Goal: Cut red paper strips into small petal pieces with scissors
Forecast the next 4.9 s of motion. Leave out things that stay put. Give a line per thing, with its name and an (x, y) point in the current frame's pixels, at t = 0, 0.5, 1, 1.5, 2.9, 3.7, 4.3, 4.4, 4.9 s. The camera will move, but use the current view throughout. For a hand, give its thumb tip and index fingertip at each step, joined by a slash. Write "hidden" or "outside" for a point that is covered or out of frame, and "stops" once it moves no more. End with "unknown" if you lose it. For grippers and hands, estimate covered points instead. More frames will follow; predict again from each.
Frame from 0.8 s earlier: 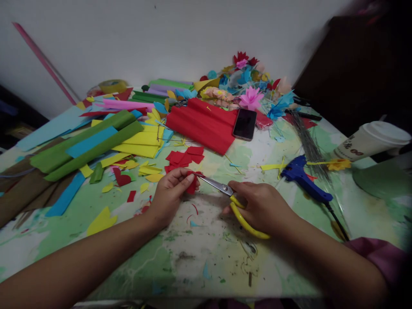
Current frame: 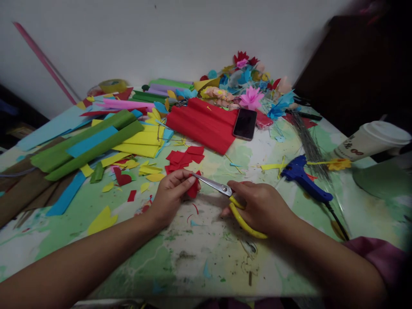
scissors with yellow and red handles: (232, 196) (237, 183) (235, 179) (234, 179) (237, 172) (241, 174) stops
small red paper piece: (192, 187) (199, 183) (164, 153) hidden hidden (164, 154) stops
left hand: (198, 178)/(196, 180) (197, 178)/(198, 176) (166, 147)/(163, 147) (177, 160)/(175, 153) (183, 174)/(186, 176) (192, 192)/(190, 193) (199, 178)/(193, 176) (198, 178)/(192, 173) (201, 182)/(194, 167)
right hand: (227, 206)/(229, 194) (234, 192)/(236, 180) (241, 188)/(235, 173) (240, 189)/(234, 174) (242, 182)/(245, 176) (193, 196)/(194, 194) (204, 188)/(202, 178) (204, 194)/(198, 177) (196, 189)/(199, 190)

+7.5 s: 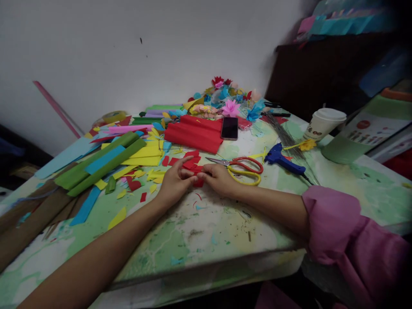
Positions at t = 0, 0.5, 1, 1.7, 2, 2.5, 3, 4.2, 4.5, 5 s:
scissors with yellow and red handles: (232, 166) (232, 166) (232, 166) (232, 166) (232, 166) (232, 166) (230, 166) (223, 173) stops
small red paper piece: (199, 177) (187, 170) (196, 174) (197, 173) (196, 174) (197, 171) (192, 165) stops
left hand: (201, 177)/(193, 157) (199, 177)/(190, 161) (197, 174)/(189, 157) (197, 173)/(192, 159) (196, 175)/(190, 159) (198, 173)/(190, 158) (202, 168)/(193, 156) (196, 169)/(185, 153) stops
right hand: (199, 174)/(205, 181) (204, 165)/(208, 175) (202, 170)/(202, 177) (201, 174)/(197, 167) (200, 173)/(199, 171) (201, 174)/(201, 176) (235, 171)/(234, 164) (217, 185)/(218, 166) stops

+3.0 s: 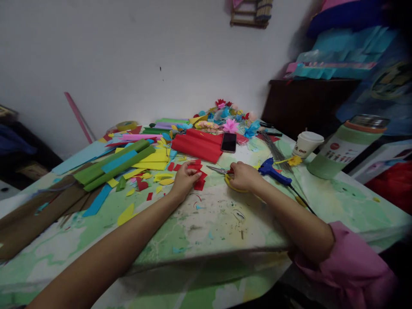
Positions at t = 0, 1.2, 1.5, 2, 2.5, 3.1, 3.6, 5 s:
scissors with yellow and red handles: (228, 174) (221, 180) stops
left hand: (204, 172)/(197, 162) (199, 173)/(190, 159) (199, 173)/(190, 158) (198, 175)/(189, 160) (198, 173)/(190, 159) (198, 171)/(188, 159) stops
right hand: (232, 178)/(231, 173) (216, 189)/(217, 173) (216, 190)/(216, 173) (215, 191)/(216, 175) (216, 191)/(215, 176) (216, 190)/(215, 178) stops

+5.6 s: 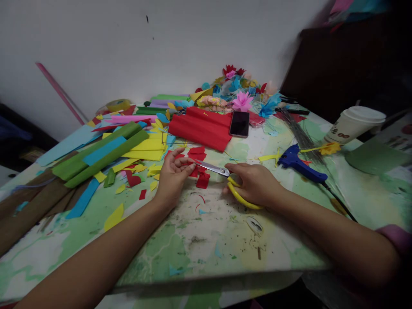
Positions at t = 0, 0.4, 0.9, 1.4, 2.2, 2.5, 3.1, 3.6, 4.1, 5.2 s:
small red paper piece: (192, 162) (193, 162) (194, 164) (194, 164) (194, 164) (194, 164) (193, 163) (193, 165) (193, 164) (214, 182)
left hand: (196, 164)/(185, 148) (197, 165)/(187, 150) (197, 166)/(188, 151) (197, 165)/(188, 150) (197, 165)/(188, 150) (196, 165)/(186, 149) (194, 164)/(184, 148) (197, 166)/(185, 147) (196, 165)/(183, 147) (217, 186)/(205, 152)
right hand: (223, 188)/(226, 170) (224, 188)/(226, 170) (223, 190)/(225, 171) (223, 191)/(223, 171) (226, 187)/(222, 171) (227, 187)/(222, 172) (229, 186)/(223, 174) (224, 189)/(223, 173) (225, 187)/(224, 174) (220, 192)/(213, 177)

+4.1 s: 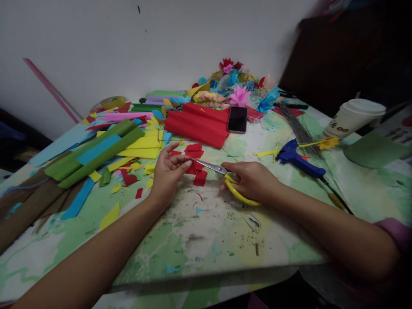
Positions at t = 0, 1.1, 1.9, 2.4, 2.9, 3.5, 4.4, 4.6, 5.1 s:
small red paper piece: (189, 161) (211, 179) (196, 167) (194, 168) (192, 166) stops
left hand: (192, 162)/(179, 144) (214, 183)/(201, 149) (201, 171)/(189, 148) (199, 171)/(188, 148) (198, 170)/(186, 147) (197, 166)/(184, 145) (193, 163)/(179, 144) (196, 166)/(182, 144) (196, 165)/(183, 145)
right hand: (223, 184)/(221, 171) (217, 189)/(209, 174) (224, 185)/(227, 169) (223, 190)/(224, 170) (222, 190)/(223, 171) (223, 188)/(223, 174) stops

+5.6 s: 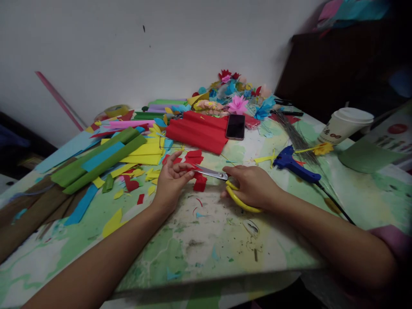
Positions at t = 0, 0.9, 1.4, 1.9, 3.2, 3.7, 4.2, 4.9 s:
scissors with yellow and red handles: (229, 180) (228, 181) (228, 182) (228, 182) (229, 168) stops
small red paper piece: (191, 170) (193, 172) (191, 171) (191, 170) hidden (174, 166) (164, 161) hidden
left hand: (196, 172)/(182, 152) (197, 174)/(185, 153) (196, 173)/(183, 153) (194, 170)/(180, 152) (205, 191)/(204, 189) (180, 169)/(178, 167) (169, 162)/(168, 165) (201, 187)/(198, 182)
right hand: (221, 193)/(224, 175) (222, 193)/(222, 176) (222, 193)/(222, 177) (221, 193)/(223, 178) (235, 175)/(232, 166) (235, 175)/(232, 168) (235, 174)/(232, 167) (232, 173)/(233, 167)

